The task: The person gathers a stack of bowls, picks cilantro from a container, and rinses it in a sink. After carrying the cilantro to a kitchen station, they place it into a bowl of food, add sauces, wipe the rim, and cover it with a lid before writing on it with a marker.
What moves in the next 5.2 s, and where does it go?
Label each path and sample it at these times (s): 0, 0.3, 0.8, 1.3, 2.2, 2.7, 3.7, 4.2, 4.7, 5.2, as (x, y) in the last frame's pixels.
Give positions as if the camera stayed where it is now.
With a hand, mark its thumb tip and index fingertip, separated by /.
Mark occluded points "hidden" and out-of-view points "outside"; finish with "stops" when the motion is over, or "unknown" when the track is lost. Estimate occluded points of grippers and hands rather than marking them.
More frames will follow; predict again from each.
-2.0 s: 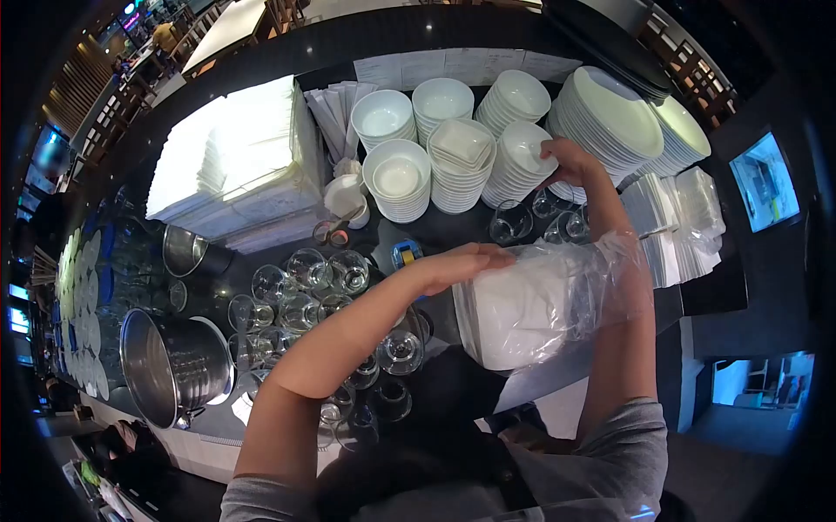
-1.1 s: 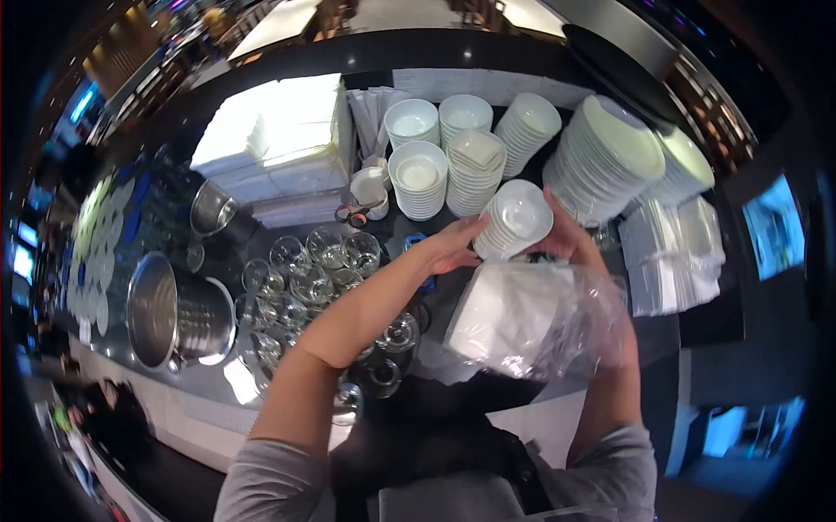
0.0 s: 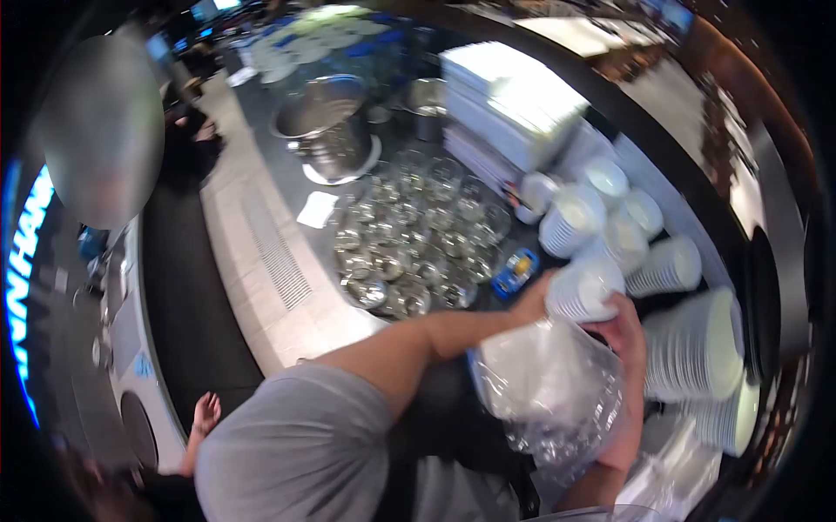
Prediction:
stack of white bowls: (584, 290) (582, 292) (600, 282) (495, 299) (140, 434) (144, 445) (126, 457) (97, 415) hidden hidden
small white bowl: hidden hidden hidden hidden hidden hidden (128, 458) (130, 356) (151, 236) (174, 174)
left hand: (570, 316)/(570, 270) (566, 317)/(565, 272) (563, 310)/(570, 245) (447, 333)/(412, 230) (153, 443)/(131, 442) (155, 439)/(149, 454) (132, 443)/(133, 466) (111, 385)/(100, 399) (139, 237)/(136, 212) (160, 181)/(164, 165)
right hand: (609, 296)/(592, 286) (606, 301)/(587, 288) (638, 288)/(624, 273) (574, 305)/(551, 266) (129, 421)/(136, 418) (132, 438)/(141, 442) (122, 454)/(114, 455) (120, 359)/(115, 349) (137, 236)/(143, 225) (160, 174)/(167, 162)

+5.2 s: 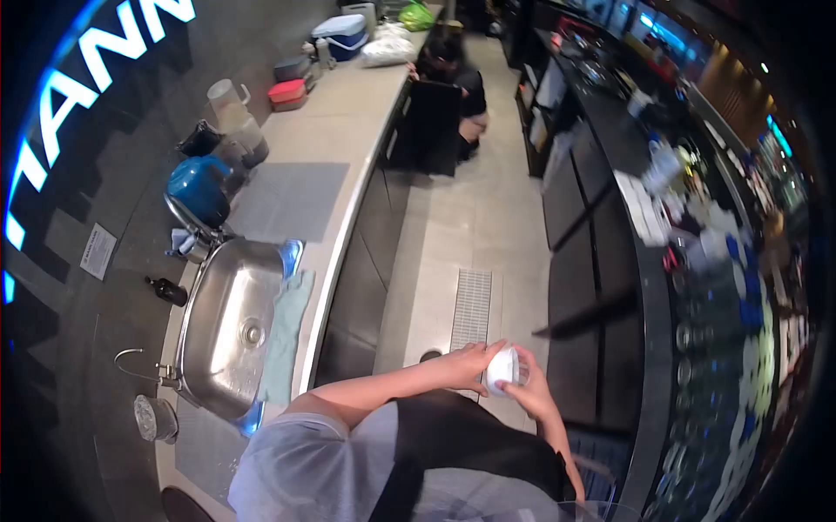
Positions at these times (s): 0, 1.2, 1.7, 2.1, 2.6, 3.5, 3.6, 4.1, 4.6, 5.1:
small white bowl: (503, 371) (617, 132) (623, 127) (619, 127) (619, 127) hidden hidden hidden hidden hidden
left hand: (483, 397)/(503, 342) (453, 172)/(445, 173) (511, 101)/(507, 104) (554, 119)/(553, 121) (605, 82)/(601, 85) (637, 84)/(636, 83) (636, 86)/(636, 85) (635, 89)/(634, 89) (632, 80)/(631, 78) (633, 75)/(633, 74)
right hand: (497, 387)/(515, 347) (608, 124)/(626, 121) (615, 115)/(632, 112) (607, 107)/(622, 107) (634, 78)/(638, 77) (643, 82)/(644, 82) stops

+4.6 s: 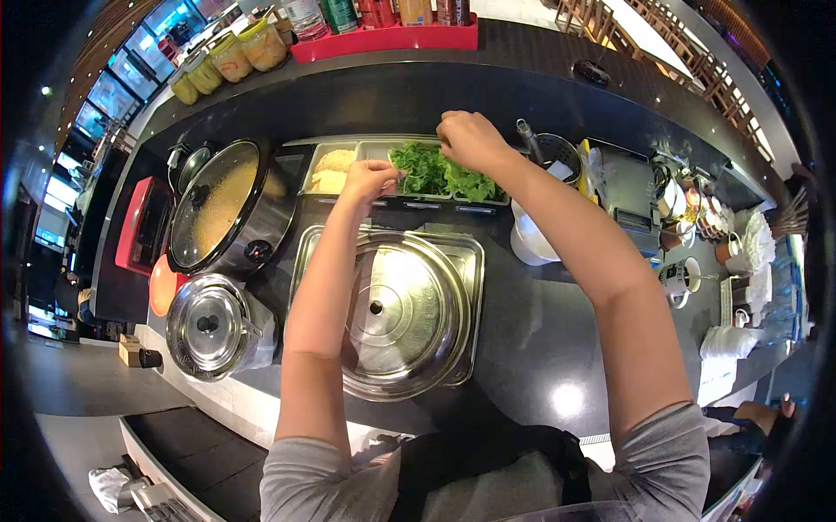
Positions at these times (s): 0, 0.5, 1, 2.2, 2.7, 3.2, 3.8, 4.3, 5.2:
bunch of cilantro: (417, 164) (409, 157) (403, 150) (424, 170) (437, 174) (433, 169) (419, 168) (416, 167) (425, 170)
left hand: (401, 175)/(394, 177) (397, 167)/(389, 164) (393, 160)/(387, 155) (401, 162)/(403, 163) (418, 171)/(421, 155) (414, 172)/(409, 162) (404, 158)/(391, 153) (397, 161)/(390, 157) (423, 167)/(413, 160)

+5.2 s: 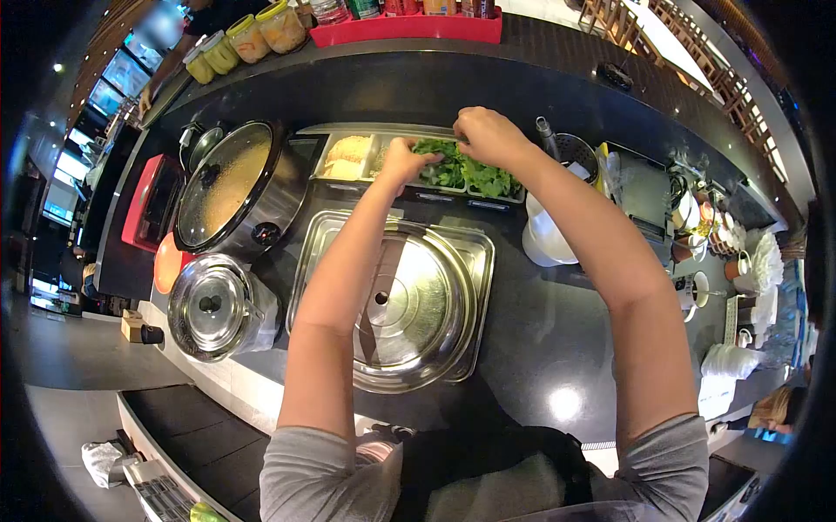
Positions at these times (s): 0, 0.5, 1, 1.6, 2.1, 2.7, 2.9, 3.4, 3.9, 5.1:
bunch of cilantro: (440, 162) (454, 173) (454, 173) (423, 158) (430, 159) (424, 154) (419, 156) (445, 160) (428, 167) (408, 187)
left hand: (439, 159)/(428, 151) (438, 164)/(447, 145) (449, 181)/(437, 147) (407, 166)/(406, 153) (430, 174)/(421, 158) (420, 170)/(408, 161) (418, 170)/(409, 155) (441, 161)/(427, 151) (425, 171)/(412, 160) (406, 201)/(393, 195)
right hand: (466, 143)/(466, 137) (467, 145)/(465, 138) (466, 145)/(465, 137) (468, 143)/(466, 133) (465, 139)/(466, 135) (468, 136)/(469, 132) (466, 140)/(468, 138) (465, 135)/(465, 134) (466, 148)/(465, 147) (463, 156)/(464, 155)

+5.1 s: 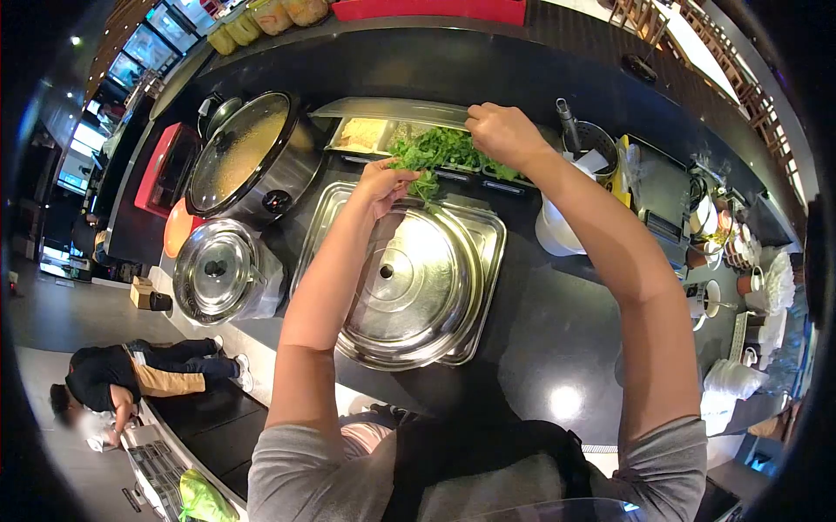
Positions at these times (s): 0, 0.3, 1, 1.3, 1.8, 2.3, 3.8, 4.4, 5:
bunch of cilantro: (422, 162) (446, 150) (420, 154) (428, 161) (453, 178) (479, 201) hidden (634, 375) (634, 375)
left hand: (418, 176)/(406, 169) (440, 147)/(426, 141) (411, 163)/(406, 153) (419, 177)/(412, 164) (458, 195)/(448, 179) (480, 226)/(474, 210) unknown

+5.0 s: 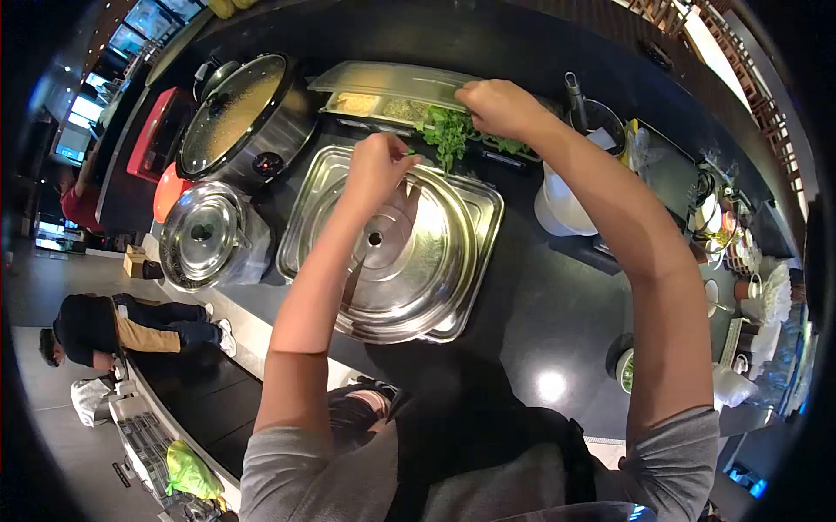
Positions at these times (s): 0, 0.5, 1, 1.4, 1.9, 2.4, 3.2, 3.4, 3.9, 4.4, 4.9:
long clear container lid: (425, 85) (423, 81) (423, 74) (419, 78) (425, 80) (434, 87) (432, 101) (430, 101) (434, 89) (457, 106) (457, 106)
small cilantro sprig: (409, 154) (390, 152) (390, 152) (390, 152) (404, 153) (402, 145) (364, 127) (362, 129) (363, 118) (535, 213) (662, 376)
left hand: (424, 163)/(406, 150) (449, 151)/(428, 135) (463, 115)/(465, 108) (448, 135)/(461, 120) (403, 155)/(385, 143) (395, 147)/(385, 142) (363, 137)/(359, 138) (362, 139)/(359, 140) (365, 129)/(364, 132) (526, 227)/(523, 223) (653, 378)/(656, 367)
right hand: (480, 112)/(471, 102) (479, 108)/(476, 99) (480, 99)/(480, 91) (480, 106)/(478, 99) (480, 109)/(477, 102) (473, 118)/(468, 110) (475, 135)/(474, 128) (476, 135)/(472, 127) (472, 121)/(469, 114) (663, 238)/(672, 224) (694, 394)/(695, 390)

